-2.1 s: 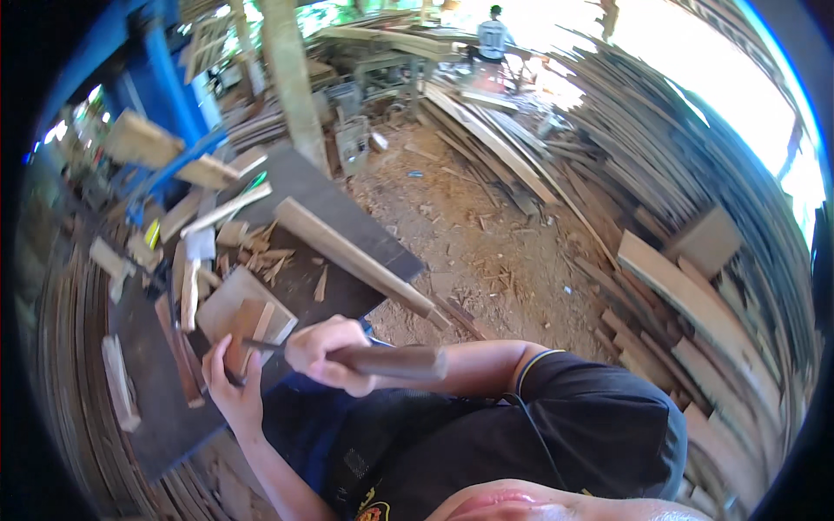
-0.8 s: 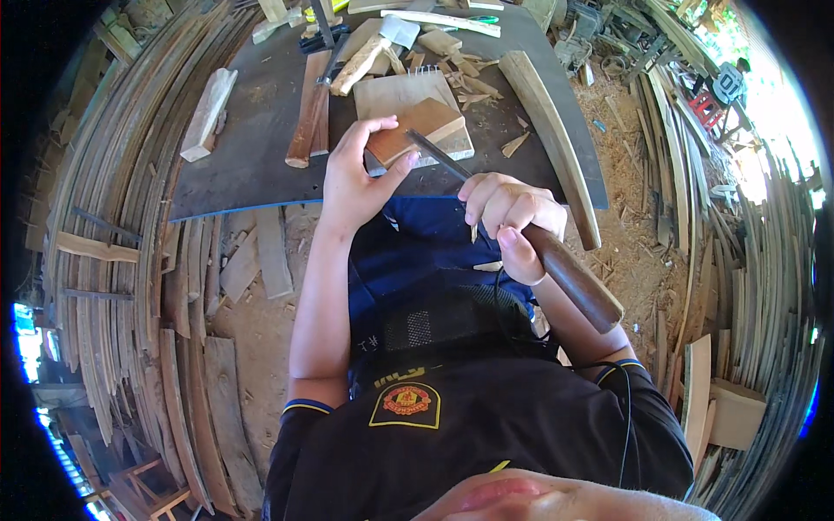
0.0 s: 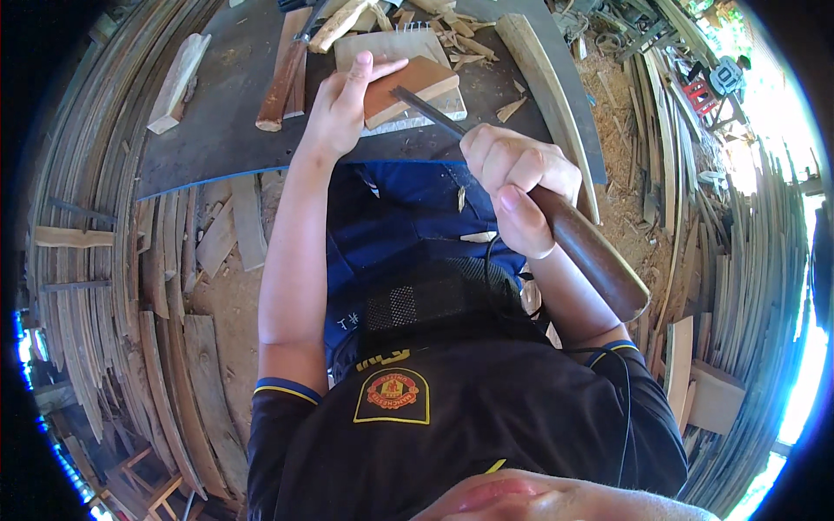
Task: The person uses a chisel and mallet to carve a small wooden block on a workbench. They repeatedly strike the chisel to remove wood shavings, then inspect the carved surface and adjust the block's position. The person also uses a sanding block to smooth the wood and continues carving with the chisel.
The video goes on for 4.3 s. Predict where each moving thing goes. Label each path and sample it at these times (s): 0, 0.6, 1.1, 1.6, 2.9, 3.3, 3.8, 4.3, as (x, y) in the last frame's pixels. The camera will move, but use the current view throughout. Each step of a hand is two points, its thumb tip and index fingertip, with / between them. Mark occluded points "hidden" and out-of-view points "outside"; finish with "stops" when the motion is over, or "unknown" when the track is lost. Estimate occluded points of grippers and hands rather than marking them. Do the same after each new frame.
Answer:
chisel with dark wooden handle: (537, 198) (528, 209) (537, 211) (540, 202) outside outside (541, 87) (561, 59)
small reddish-brown wooden block: (409, 90) (412, 86) (414, 87) (401, 86) (417, 53) stops
left hand: (362, 53)/(399, 64) (372, 53)/(403, 57) (372, 55)/(405, 57) (404, 117)/(381, 49) (405, 87)/(396, 16) (412, 79)/(381, 9) (418, 75)/(382, 11) (407, 79)/(387, 23)
right hand: (500, 188)/(516, 202) (489, 198)/(503, 206) (513, 194)/(519, 203) (505, 189)/(513, 203) outside outside (571, 74)/(529, 70) (546, 95)/(549, 49)

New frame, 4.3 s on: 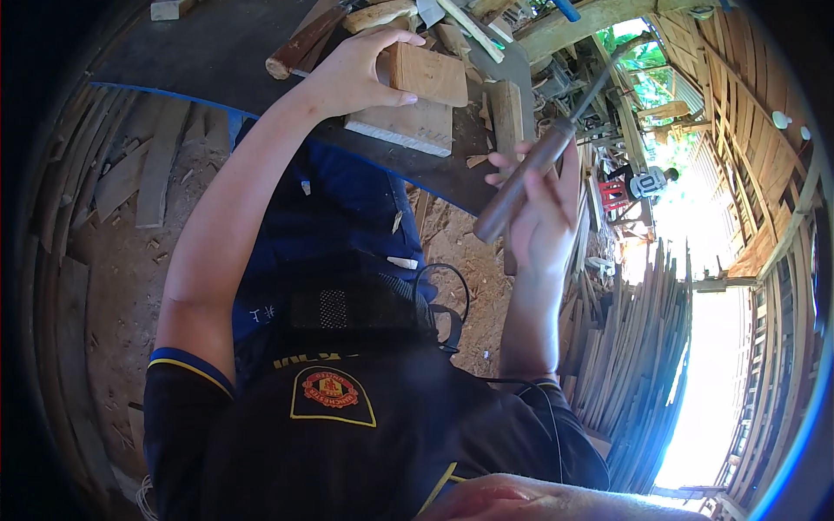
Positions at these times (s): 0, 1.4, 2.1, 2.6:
chisel with dark wooden handle: (554, 141) (471, 71) hidden hidden
small reddish-brown wooden block: (426, 74) (429, 78) (433, 88) (435, 97)
left hand: (408, 96)/(424, 40) (417, 88)/(407, 34) (416, 99)/(413, 41) (416, 104)/(420, 47)
right hand: (532, 162)/(544, 128) (523, 12)/(520, 35) unknown

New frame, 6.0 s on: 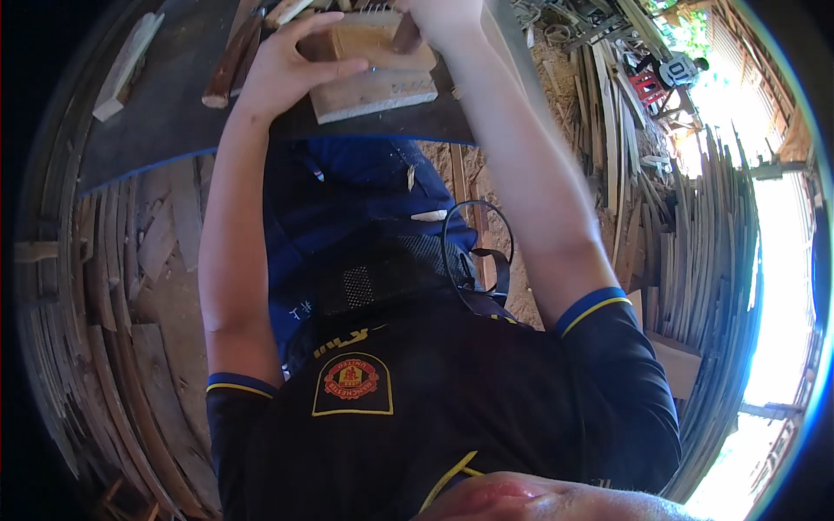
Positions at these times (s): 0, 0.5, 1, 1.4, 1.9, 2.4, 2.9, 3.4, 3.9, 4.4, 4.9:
chisel with dark wooden handle: (407, 34) (466, 15) (528, 4) (461, 67) (475, 61) (450, 68) (452, 78) (483, 93) (490, 100) (496, 100) (495, 93)
small reddish-brown wooden block: (378, 44) (386, 48) (380, 49) (359, 44) (356, 44) (356, 44) (362, 45) (369, 49) (378, 50) (375, 48) (371, 51)
left hand: (365, 71)/(347, 21) (363, 69)/(346, 12) (360, 74)/(350, 16) (347, 85)/(344, 20) (354, 79)/(342, 27) (366, 73)/(340, 28) (372, 72)/(341, 31) (378, 72)/(353, 29) stops
right hand: outside outside outside (447, 55)/(447, 78) (455, 50)/(452, 74) (431, 66)/(434, 80) (431, 74)/(438, 88) (443, 78)/(454, 99) (445, 81)/(460, 105) stops

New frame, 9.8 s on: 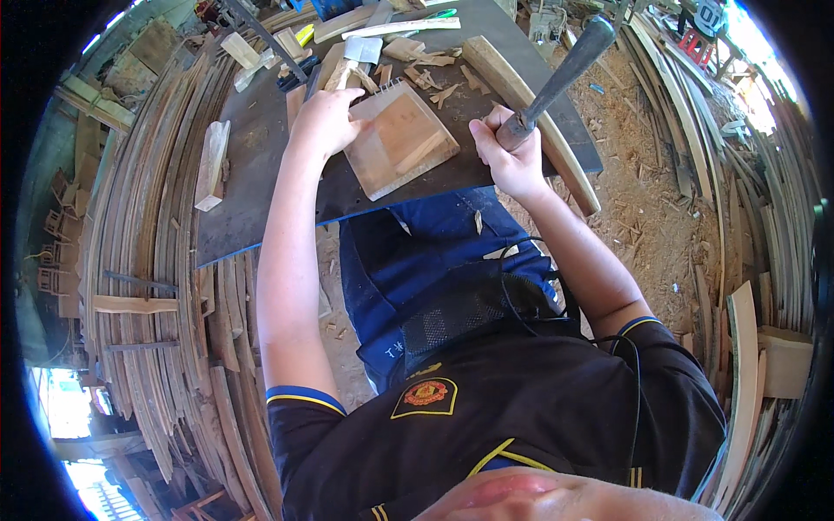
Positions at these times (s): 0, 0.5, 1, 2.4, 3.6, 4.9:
chisel with dark wooden handle: (524, 122) (527, 121) (524, 123) (531, 122) (526, 129) (460, 85)
small reddish-brown wooden block: (401, 130) (404, 168) (423, 196) (402, 103) (247, 151) (251, 162)
left hand: (372, 126)/(362, 96) (421, 116)/(377, 105) (430, 214)/(401, 156) (396, 116)/(393, 93) (250, 163)/(250, 144) (225, 177)/(197, 188)
right hand: (472, 124)/(486, 143) (470, 126)/(491, 144) (469, 127)/(489, 147) (471, 126)/(491, 145) (475, 127)/(497, 148) (473, 122)/(476, 89)

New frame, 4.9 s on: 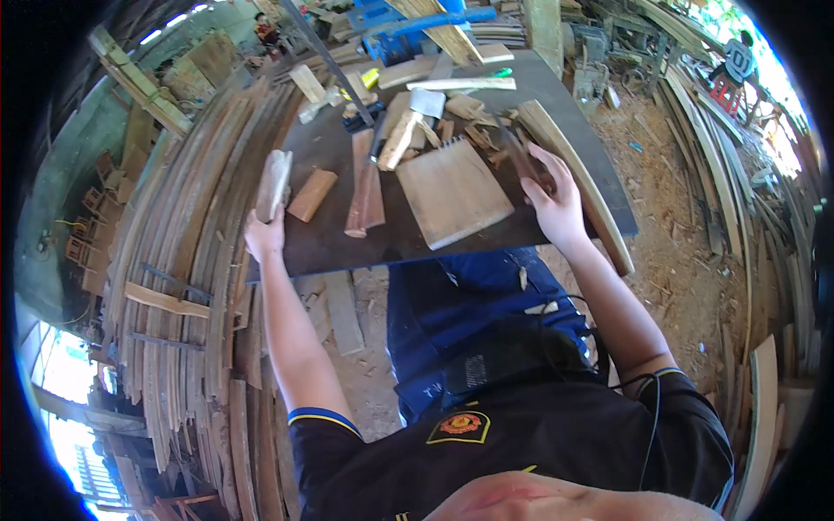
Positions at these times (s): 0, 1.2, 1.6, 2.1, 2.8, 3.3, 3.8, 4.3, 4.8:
square wooden board with a row of nails: (452, 194) (466, 182) (464, 168) (473, 140) (480, 153) (480, 153) (470, 136) (466, 132) (462, 142)
long pale rough-edged wood piece: (272, 186) (276, 187) (274, 189) (268, 184) (472, 125) (460, 133) (396, 207) (457, 210) (457, 177)
left hand: (280, 205)/(250, 209) (282, 205)/(254, 211) (281, 207)/(251, 212) (262, 204)/(249, 213) (440, 153)/(417, 118) (439, 156)/(413, 127) (323, 263)/(327, 235) (417, 236)/(398, 200) (430, 194)/(399, 156)
right hand: (523, 184)/(528, 152) (493, 219)/(499, 196) (485, 200)/(499, 185) (493, 173)/(505, 142) (563, 206)/(577, 158) (565, 205)/(579, 159) (499, 151)/(493, 142) (489, 125)/(484, 121) (504, 149)/(496, 141)

